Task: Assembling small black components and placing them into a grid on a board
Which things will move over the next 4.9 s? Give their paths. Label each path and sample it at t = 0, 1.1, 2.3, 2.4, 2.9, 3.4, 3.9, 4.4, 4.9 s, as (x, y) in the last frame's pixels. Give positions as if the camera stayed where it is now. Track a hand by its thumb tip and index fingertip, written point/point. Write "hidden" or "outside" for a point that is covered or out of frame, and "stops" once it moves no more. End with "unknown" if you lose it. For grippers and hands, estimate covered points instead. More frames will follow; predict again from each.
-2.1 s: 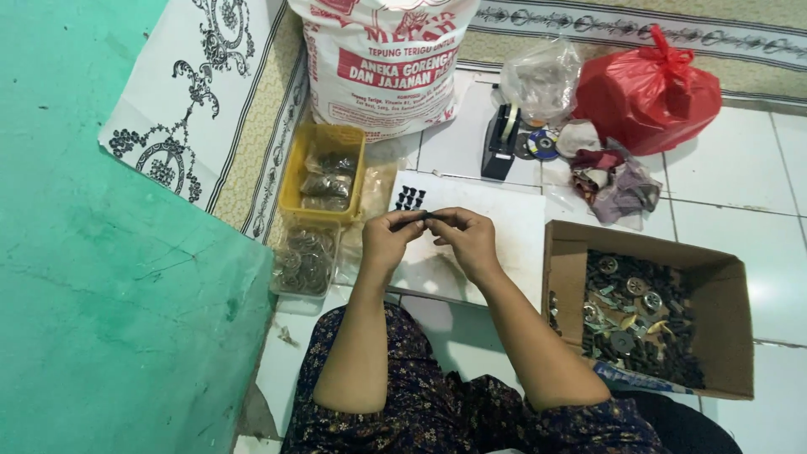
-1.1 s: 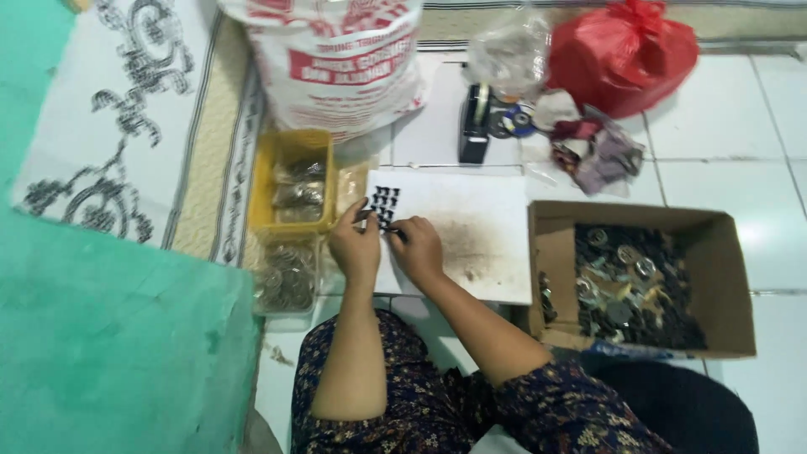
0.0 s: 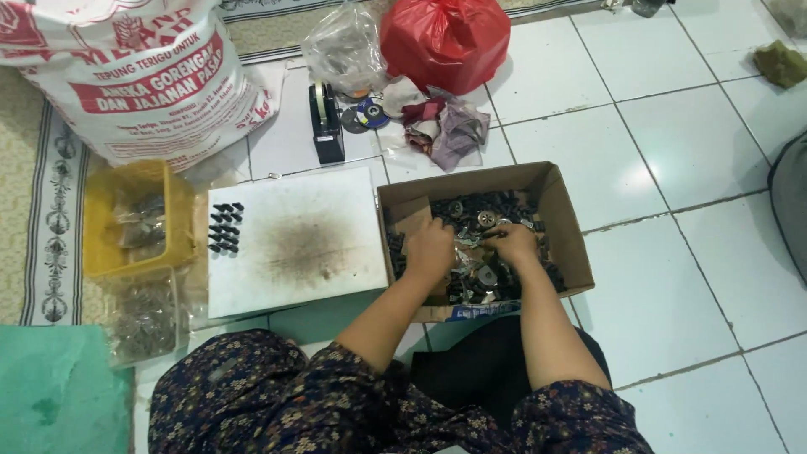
small black component: (489, 232) (472, 229) (463, 219) (465, 219) (464, 222) (461, 226) (463, 222) hidden hidden
left hand: (446, 238)/(445, 236) (447, 234)/(438, 232) (455, 225)/(454, 226) (457, 225)/(456, 225) (458, 227)/(455, 227) (455, 229)/(453, 229) (460, 226)/(455, 226) (447, 230)/(436, 220) (442, 237)/(434, 226)
right hand: (485, 244)/(489, 236) (477, 234)/(471, 226) (465, 229)/(470, 211) (466, 229)/(469, 212) (464, 226)/(466, 218) (464, 232)/(464, 226) (468, 224)/(466, 220) (463, 252)/(459, 247) (460, 255)/(463, 254)

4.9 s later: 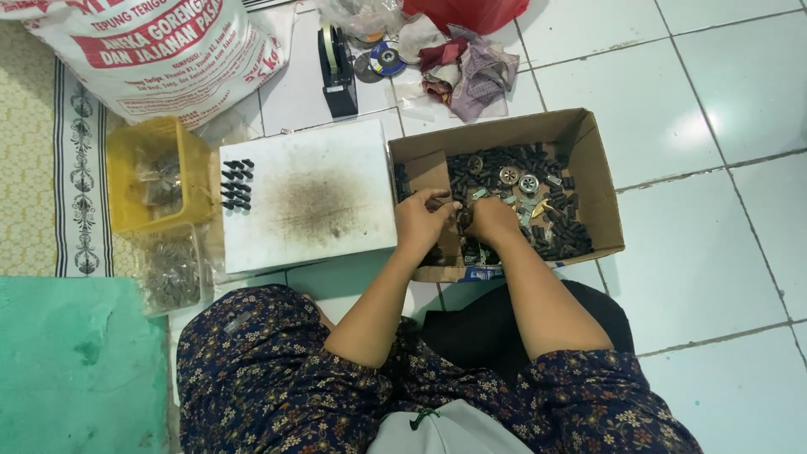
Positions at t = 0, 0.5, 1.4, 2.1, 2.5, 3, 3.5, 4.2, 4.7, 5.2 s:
small black component: (444, 201) (448, 209) (467, 203) (414, 218) (345, 248) (343, 252) (362, 253) (351, 237) (309, 209) (281, 194)
small black component: hidden (467, 214) (479, 202) (423, 219) (340, 256) (337, 259) (361, 260) (347, 241) (303, 208) (286, 189)
left hand: (451, 205)/(443, 194) (454, 213)/(448, 202) (474, 207)/(475, 196) (427, 227)/(414, 208) (361, 256)/(344, 232) (355, 258)/(332, 226) (374, 261)/(350, 222) (363, 247)/(336, 210) (315, 211)/(307, 206) (285, 196)/(279, 185)
right hand: (474, 224)/(477, 223) (470, 221)/(476, 214) (479, 207)/(479, 203) (436, 211)/(438, 203) (367, 241)/(370, 233) (366, 247)/(365, 240) (381, 247)/(386, 241) (366, 234)/(372, 228) (332, 218)/(331, 200) (315, 199)/(311, 186)

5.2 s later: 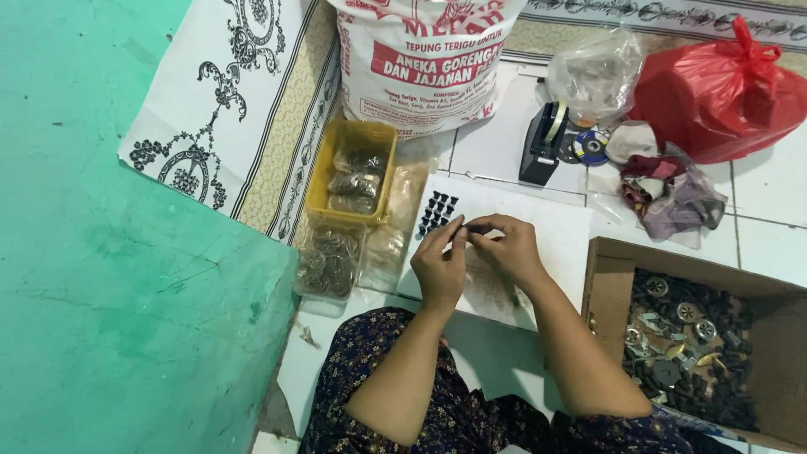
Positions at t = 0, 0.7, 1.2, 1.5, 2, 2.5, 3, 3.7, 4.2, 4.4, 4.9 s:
small black component: (458, 227) (456, 229) (468, 236) (470, 235) (517, 277) hidden hidden hidden hidden hidden (619, 302)
small black component: (470, 227) (469, 203) (462, 198) stops
left hand: (460, 230)/(460, 218) (460, 231)/(459, 221) (475, 243)/(467, 220) (475, 244)/(467, 224) (520, 280)/(532, 257) (627, 359)/(636, 345) (613, 351)/(605, 349) (615, 309)/(631, 291) (609, 305)/(620, 300) (616, 308)/(618, 304) (617, 314)/(620, 302)
right hand: (470, 238)/(471, 224) (475, 209)/(475, 201) (468, 206)/(468, 197) (467, 206)/(468, 199) (537, 259)/(537, 245) (681, 373)/(681, 367) (692, 355)/(692, 341) (684, 343)/(696, 332) (670, 332)/(674, 317) (656, 329)/(651, 318) (640, 328)/(638, 311)

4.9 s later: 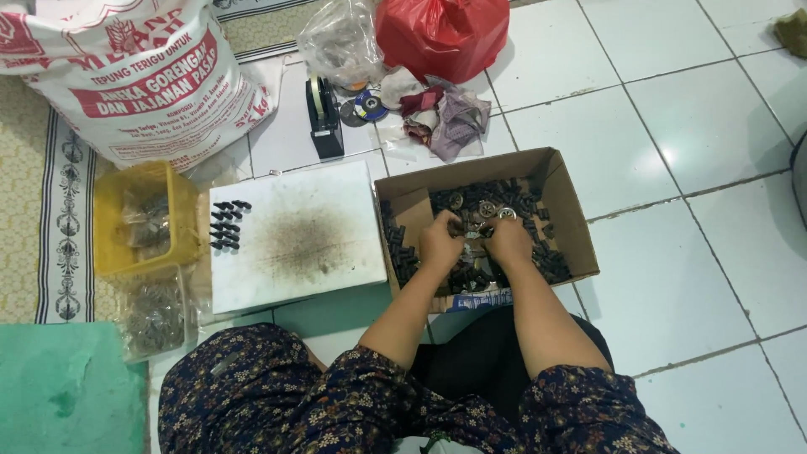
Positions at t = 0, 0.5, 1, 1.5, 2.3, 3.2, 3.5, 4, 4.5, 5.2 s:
small black component: (455, 227) (450, 230) (456, 227) (461, 225) (463, 225) (456, 230) (454, 235) (445, 242) (454, 239) (458, 232)
small black component: (485, 228) (475, 228) (469, 226) (478, 221) (477, 228) (491, 227) hidden hidden hidden hidden
left hand: (458, 238)/(457, 227) (453, 236)/(453, 230) (460, 237)/(458, 222) (470, 236)/(459, 219) (476, 228)/(466, 222) (464, 233)/(457, 228) (461, 240)/(456, 232) (457, 254)/(449, 240) (463, 249)/(455, 239) (466, 238)/(461, 232)
right hand: (491, 241)/(487, 227) (478, 237)/(475, 227) (472, 239)/(473, 229) (485, 228)/(484, 213) (484, 238)/(485, 226) (495, 241)/(490, 224) (488, 252)/(485, 246) (488, 244)/(486, 234) (472, 248)/(472, 240) (475, 244)/(478, 235)

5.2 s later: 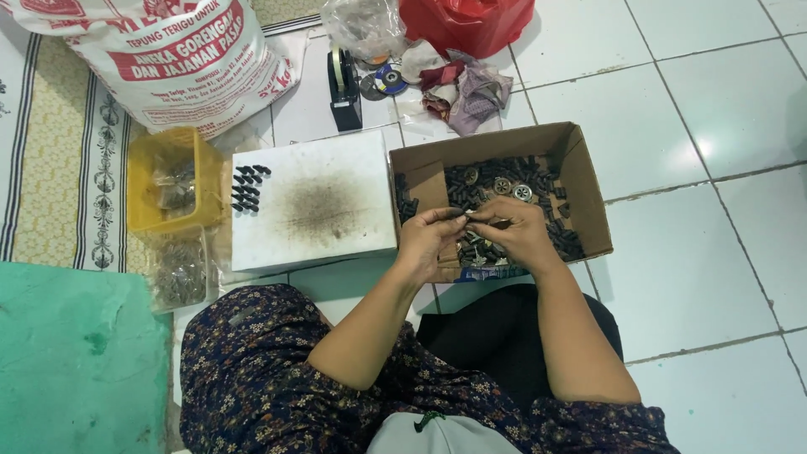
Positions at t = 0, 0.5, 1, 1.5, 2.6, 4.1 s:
small black component: (456, 213) (455, 208) (405, 222) (389, 227) (374, 213) (370, 209)
small black component: (473, 218) (493, 202) hidden hidden hidden hidden
small black component: hidden hidden hidden (467, 222) (379, 210) (376, 208)
left hand: (464, 219)/(461, 213) (460, 214)/(455, 208) (414, 227)/(402, 218) (401, 233)/(393, 223) (381, 225)/(375, 209) (375, 219)/(370, 207)
right hand: (472, 224)/(475, 215) (489, 212)/(494, 201) (476, 234)/(471, 229) (474, 230)/(472, 225) (384, 209)/(391, 202) (374, 212)/(380, 204)

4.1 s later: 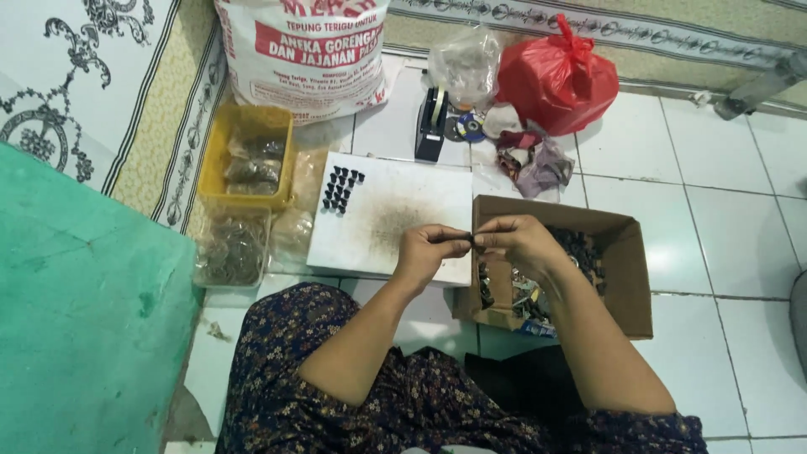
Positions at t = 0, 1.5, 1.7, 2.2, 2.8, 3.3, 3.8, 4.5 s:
small black component: (464, 237) (452, 238) (450, 238) (409, 210) (336, 180) (345, 175) (357, 176) hidden
small black component: (474, 238) (461, 238) (459, 238) (419, 210) (378, 196) (369, 186) (374, 188) (359, 188)
left hand: (468, 248)/(462, 235) (455, 245)/(452, 232) (450, 245)/(450, 232) (409, 219)/(407, 204) (340, 190)/(332, 172) (349, 184)/(342, 168) (361, 184)/(354, 168) (538, 263)/(544, 256)
right hand: (473, 241)/(476, 235) (458, 241)/(460, 237) (453, 240)/(456, 237) (424, 219)/(422, 209) (381, 203)/(382, 195) (374, 196)/(375, 189) (378, 199)/(378, 191) (592, 267)/(596, 260)

